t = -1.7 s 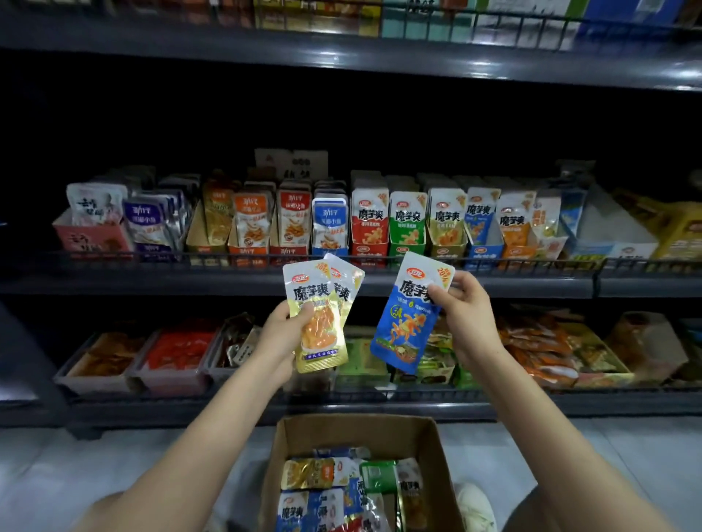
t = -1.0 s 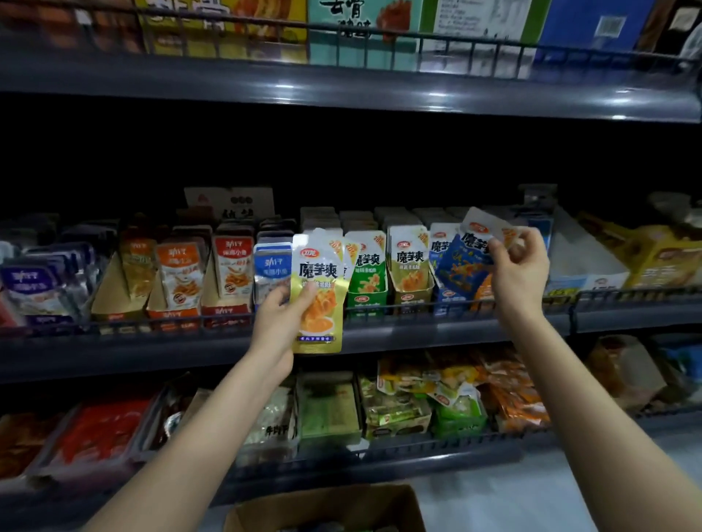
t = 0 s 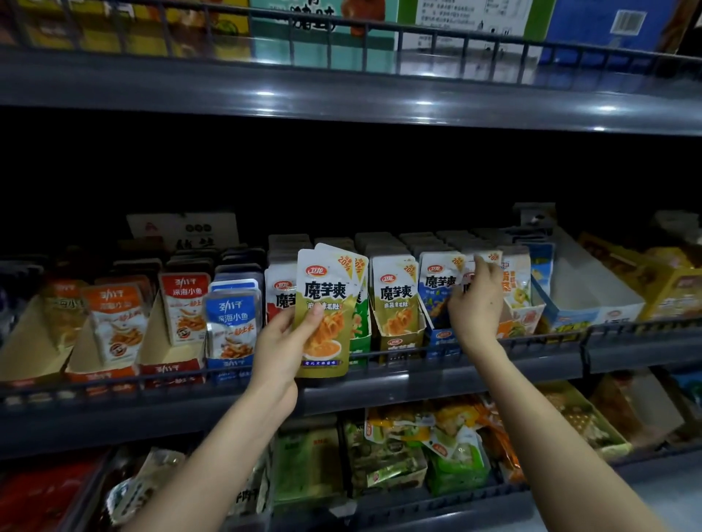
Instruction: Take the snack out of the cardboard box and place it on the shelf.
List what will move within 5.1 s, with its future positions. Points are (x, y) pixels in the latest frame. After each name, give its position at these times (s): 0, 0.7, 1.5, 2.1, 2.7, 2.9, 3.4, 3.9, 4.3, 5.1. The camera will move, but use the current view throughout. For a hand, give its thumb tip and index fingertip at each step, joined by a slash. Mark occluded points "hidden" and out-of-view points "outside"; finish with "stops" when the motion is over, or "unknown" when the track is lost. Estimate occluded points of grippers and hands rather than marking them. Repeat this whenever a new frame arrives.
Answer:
pair of yellow konjac snack packets: (327, 312) (418, 278) (398, 301) (397, 294) stops
left hand: (322, 303)/(318, 301) (337, 319)/(326, 314) (299, 340)/(266, 322) (298, 337)/(266, 319) outside outside outside outside outside outside
right hand: (458, 283)/(476, 256) (433, 269)/(435, 258) (399, 297)/(400, 284) (414, 305)/(431, 282) outside outside outside outside outside outside

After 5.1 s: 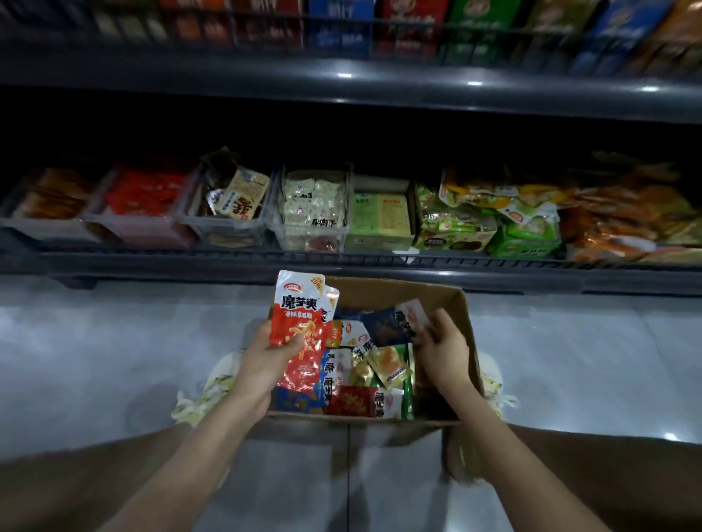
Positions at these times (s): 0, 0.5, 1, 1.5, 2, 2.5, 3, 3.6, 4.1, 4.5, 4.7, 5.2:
red konjac snack packets: (299, 331) (284, 294) (292, 164) outside outside outside outside outside outside outside stops
blue konjac snack packet: (393, 324) (432, 271) (512, 109) outside outside outside outside stops
left hand: (306, 333)/(298, 320) (293, 301)/(281, 280) (301, 181)/(291, 152) outside outside outside outside (328, 15)/outside (327, 37)/(298, 8) (326, 33)/(296, 7) (325, 26)/(295, 1) (277, 227)/(263, 216)
right hand: (418, 328)/(418, 327) (500, 248)/(490, 237) (620, 61)/(609, 44) outside outside outside outside outside outside outside outside (430, 222)/(434, 218)

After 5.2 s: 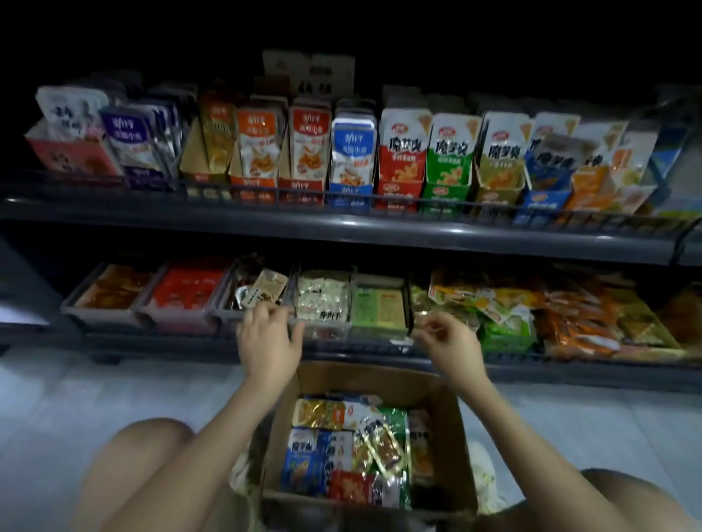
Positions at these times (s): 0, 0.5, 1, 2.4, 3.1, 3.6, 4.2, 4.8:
yellow konjac snack packet: (381, 442) (381, 442) (371, 439) (299, 407) (290, 398) (293, 402) (319, 359) (345, 311)
pair of blue konjac snack packets: hidden hidden hidden hidden (348, 411) (360, 427) (360, 475) (378, 395)
left hand: (295, 329)/(286, 320) (287, 426)/(277, 407) (300, 429)/(278, 401) (302, 406)/(297, 393) (293, 399)/(288, 387) (291, 405)/(290, 388) (313, 376)/(325, 358) (365, 363)/(363, 331)
right hand: (415, 330)/(417, 327) (384, 435)/(390, 427) (380, 442)/(393, 431) (361, 429)/(367, 422) (362, 432)/(361, 431) (391, 421)/(395, 413) (399, 400)/(388, 375) (409, 317)/(401, 308)

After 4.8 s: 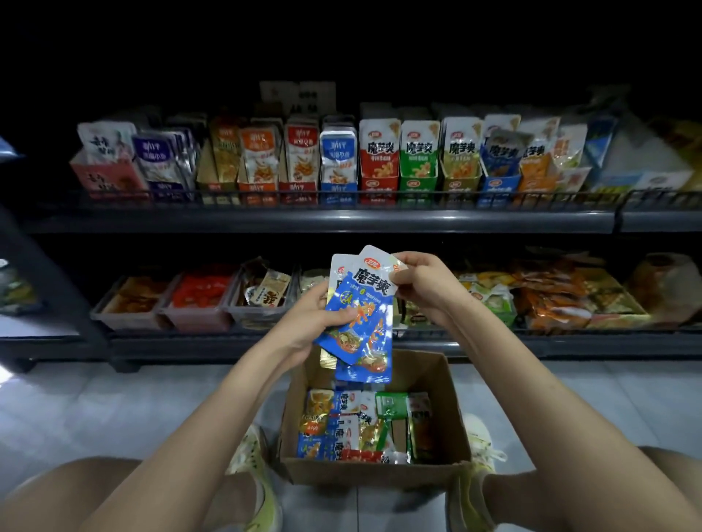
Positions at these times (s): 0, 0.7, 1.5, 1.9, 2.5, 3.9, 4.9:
yellow konjac snack packet: (339, 280) (380, 207) (415, 180) (416, 186) (421, 185) (464, 157) (464, 157)
pair of blue konjac snack packets: (363, 313) (408, 239) (530, 140) (500, 155) stops
left hand: (357, 316)/(354, 293) (402, 244)/(387, 209) (420, 169)/(416, 156) (423, 169)/(414, 156) (426, 168)/(426, 152) (372, 185)/(355, 173) (289, 387)/(282, 386)
right hand: (390, 279)/(382, 270) (410, 232)/(416, 216) (534, 143)/(548, 126) (508, 155)/(511, 139) (517, 153)/(525, 141) (474, 159)/(491, 156) (385, 380)/(387, 381)

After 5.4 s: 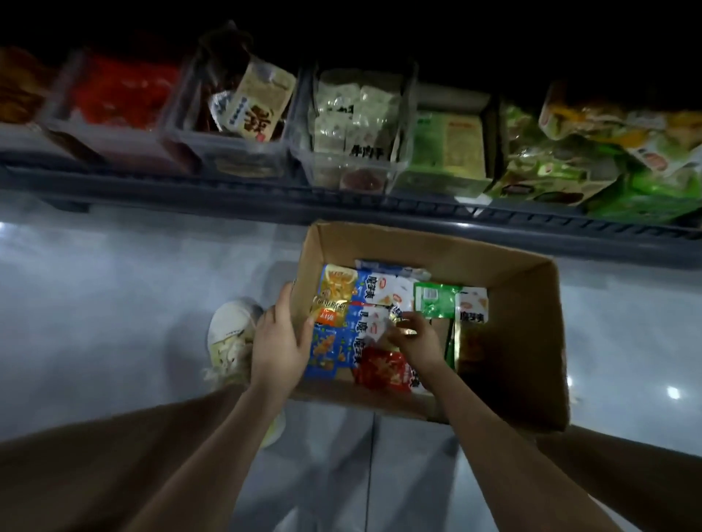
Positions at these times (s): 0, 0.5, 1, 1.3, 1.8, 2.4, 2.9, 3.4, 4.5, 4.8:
blue konjac snack packet: (362, 321) (364, 325) (382, 340) (322, 316) (268, 289) (286, 284) (321, 309) (257, 252) (304, 278) (360, 276)
blue konjac snack packet: (346, 348) (346, 348) (346, 348) (346, 348) (346, 348) (385, 350) (325, 356) (282, 285) (329, 310) (382, 294)
blue konjac snack packet: (380, 290) (380, 290) (380, 290) (380, 290) (380, 290) (380, 290) (380, 290) (380, 290) (460, 294) (594, 295)
left hand: (312, 313)/(289, 282) (309, 313)/(286, 282) (376, 323)/(349, 271) (334, 294)/(315, 308) (273, 264)/(264, 284) (277, 263)/(280, 272) (338, 321)/(326, 314) (273, 257)/(263, 263) (321, 270)/(315, 288) (363, 241)/(360, 276)
right hand: (390, 331)/(396, 318) (383, 317)/(384, 319) (415, 318)/(413, 313) (392, 318)/(388, 307) (372, 345)/(376, 334) (420, 310)/(419, 312) (365, 302)/(368, 294) (388, 319)/(403, 301) (501, 295)/(495, 288) (676, 290)/(675, 293)

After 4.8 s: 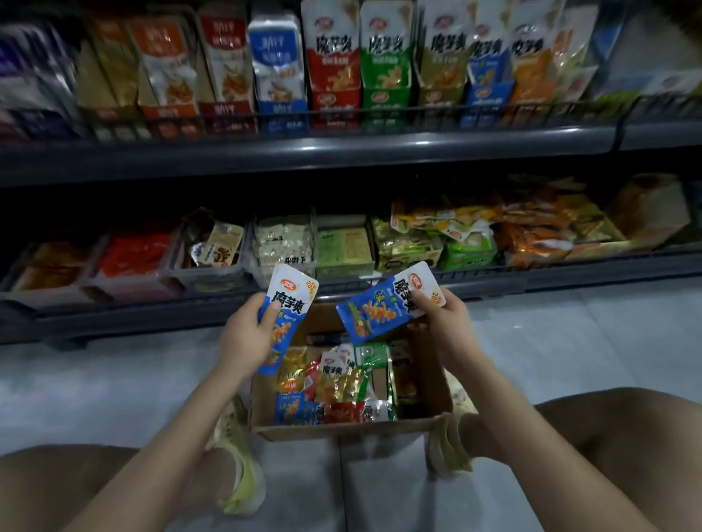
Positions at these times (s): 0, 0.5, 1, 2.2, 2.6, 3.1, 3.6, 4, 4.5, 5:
blue konjac snack packet: (279, 316) (323, 217) (366, 99) (442, 65) outside (508, 13) (495, 52) stops
blue konjac snack packet: (286, 318) (330, 222) (372, 102) (445, 68) outside (510, 15) (496, 57) stops
blue konjac snack packet: (389, 303) (462, 193) (539, 26) hidden hidden hidden hidden hidden hidden hidden
left hand: (277, 300)/(278, 315) (316, 209)/(316, 211) (361, 89)/(357, 114) (438, 47)/(433, 65) (343, 80)/(313, 73) (335, 106)/(302, 94) (335, 106)/(304, 93) (331, 101)/(303, 84) (279, 256)/(268, 244) (253, 383)/(246, 374)
right hand: (413, 291)/(411, 293) (482, 182)/(479, 178) (569, 5)/(570, 16) (456, 61)/(454, 56) (563, 5)/(571, 1) (525, 7)/(526, 2) (505, 53)/(518, 52) (522, 65)/(537, 53) (431, 219)/(429, 218) (362, 357)/(363, 352)

